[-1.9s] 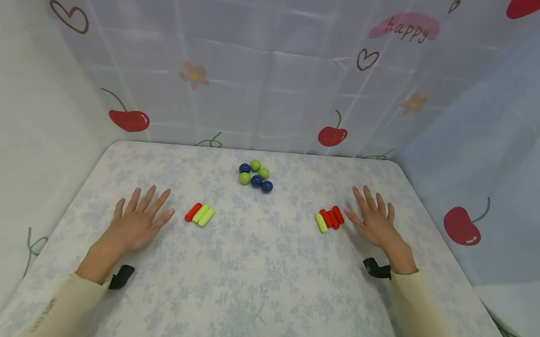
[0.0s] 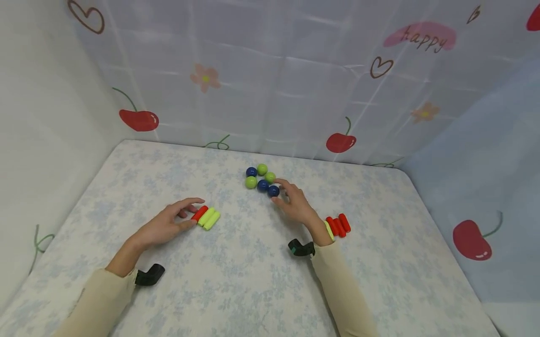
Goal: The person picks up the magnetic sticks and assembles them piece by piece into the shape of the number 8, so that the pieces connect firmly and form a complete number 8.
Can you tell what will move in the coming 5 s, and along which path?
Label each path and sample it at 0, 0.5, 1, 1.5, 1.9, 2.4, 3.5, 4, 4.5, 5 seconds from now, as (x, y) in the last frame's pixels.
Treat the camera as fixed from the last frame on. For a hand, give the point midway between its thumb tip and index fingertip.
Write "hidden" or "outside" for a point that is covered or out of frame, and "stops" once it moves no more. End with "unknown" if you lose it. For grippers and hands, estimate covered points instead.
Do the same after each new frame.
red magnetic stick: (200, 213) (200, 214) (199, 212) (197, 212) (194, 212) (218, 209) (267, 212) stops
blue magnetic ball: (273, 191) (274, 191) (281, 200) (282, 210) stops
left hand: (202, 211) (203, 212) (199, 214) (195, 212) (194, 214) (218, 212) (269, 215) stops
right hand: (275, 190) (273, 193) (278, 202) (278, 210) (277, 212) stops

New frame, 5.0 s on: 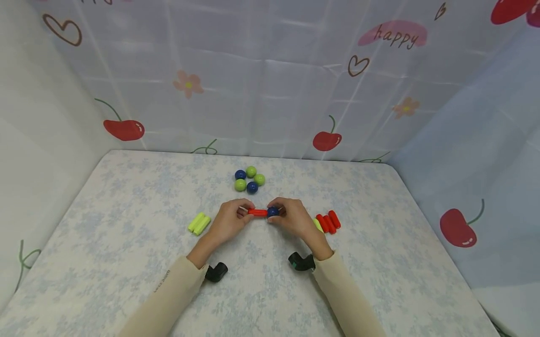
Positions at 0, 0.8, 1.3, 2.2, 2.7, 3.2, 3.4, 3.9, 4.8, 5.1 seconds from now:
green magnetic ball: (240, 185) (241, 185) (242, 186) (238, 193) (238, 198) (240, 206) (240, 207) (241, 211) stops
left hand: (257, 213) (243, 186) (244, 185) (245, 192) (245, 197) (246, 206) (247, 208) (248, 211) (231, 207) (213, 211)

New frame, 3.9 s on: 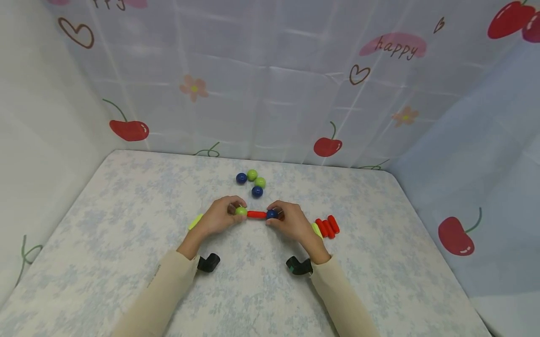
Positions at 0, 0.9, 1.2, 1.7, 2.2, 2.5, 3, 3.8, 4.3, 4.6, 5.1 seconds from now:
yellow-green magnetic stick: (198, 220) (198, 220) (198, 220) (198, 220) (199, 219) (200, 211) (223, 207) (237, 228) stops
left hand: (249, 213) (231, 208) (214, 211) (208, 216) (206, 219) (207, 211) (229, 208) (243, 215) stops

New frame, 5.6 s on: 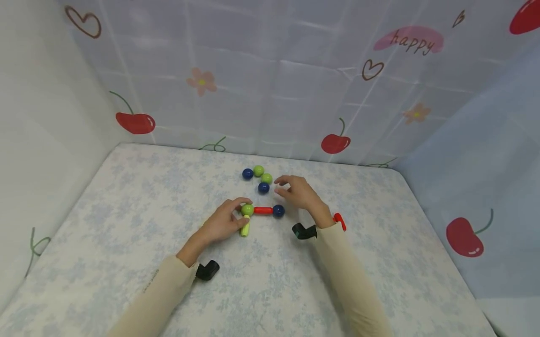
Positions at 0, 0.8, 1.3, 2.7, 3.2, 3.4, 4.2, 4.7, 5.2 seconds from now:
green magnetic ball: (267, 179) (270, 184) (280, 187) (252, 240) (251, 242) (250, 242) (246, 242) stops
right hand: (276, 187) (271, 183) (279, 187) (255, 240) (253, 242) (252, 242) (252, 242) (289, 228) (319, 227)

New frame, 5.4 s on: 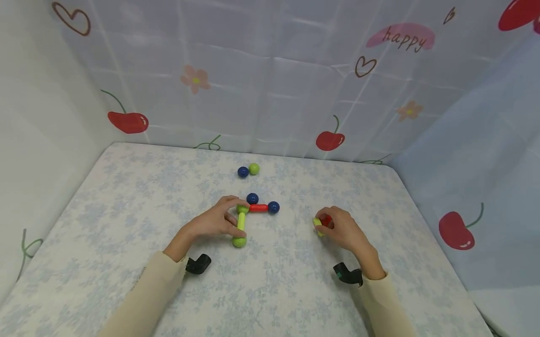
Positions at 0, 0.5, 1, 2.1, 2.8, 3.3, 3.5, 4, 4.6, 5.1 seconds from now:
yellow-green magnetic stick: (318, 226) (313, 226) (306, 221) (264, 232) (256, 240) stops
left hand: (250, 220) (248, 226) (248, 226) (248, 225) (248, 226) (247, 233) (248, 232) (249, 237) (250, 244) (249, 244)
right hand: (318, 224) (313, 226) (303, 222) (261, 235) (253, 242) (256, 245) (256, 245) (257, 243) (256, 242) (261, 218)

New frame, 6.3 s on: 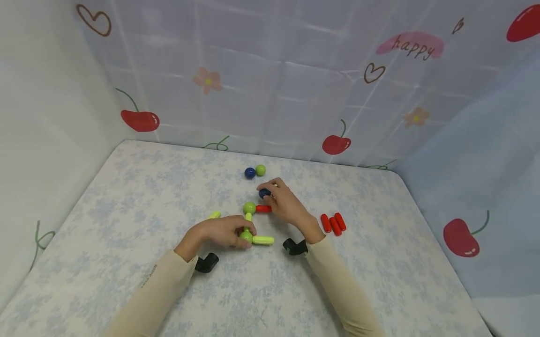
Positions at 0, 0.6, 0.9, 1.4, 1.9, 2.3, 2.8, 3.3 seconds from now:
blue magnetic ball: (264, 194) (283, 224) (287, 237) (280, 241) stops
red magnetic stick: (326, 223) (326, 223) (326, 223) (326, 223) (326, 222) (326, 222) (323, 220) (312, 217)
right hand: (264, 194) (280, 226) (283, 240) (277, 243) (305, 223) (325, 219) (322, 220) (311, 219)

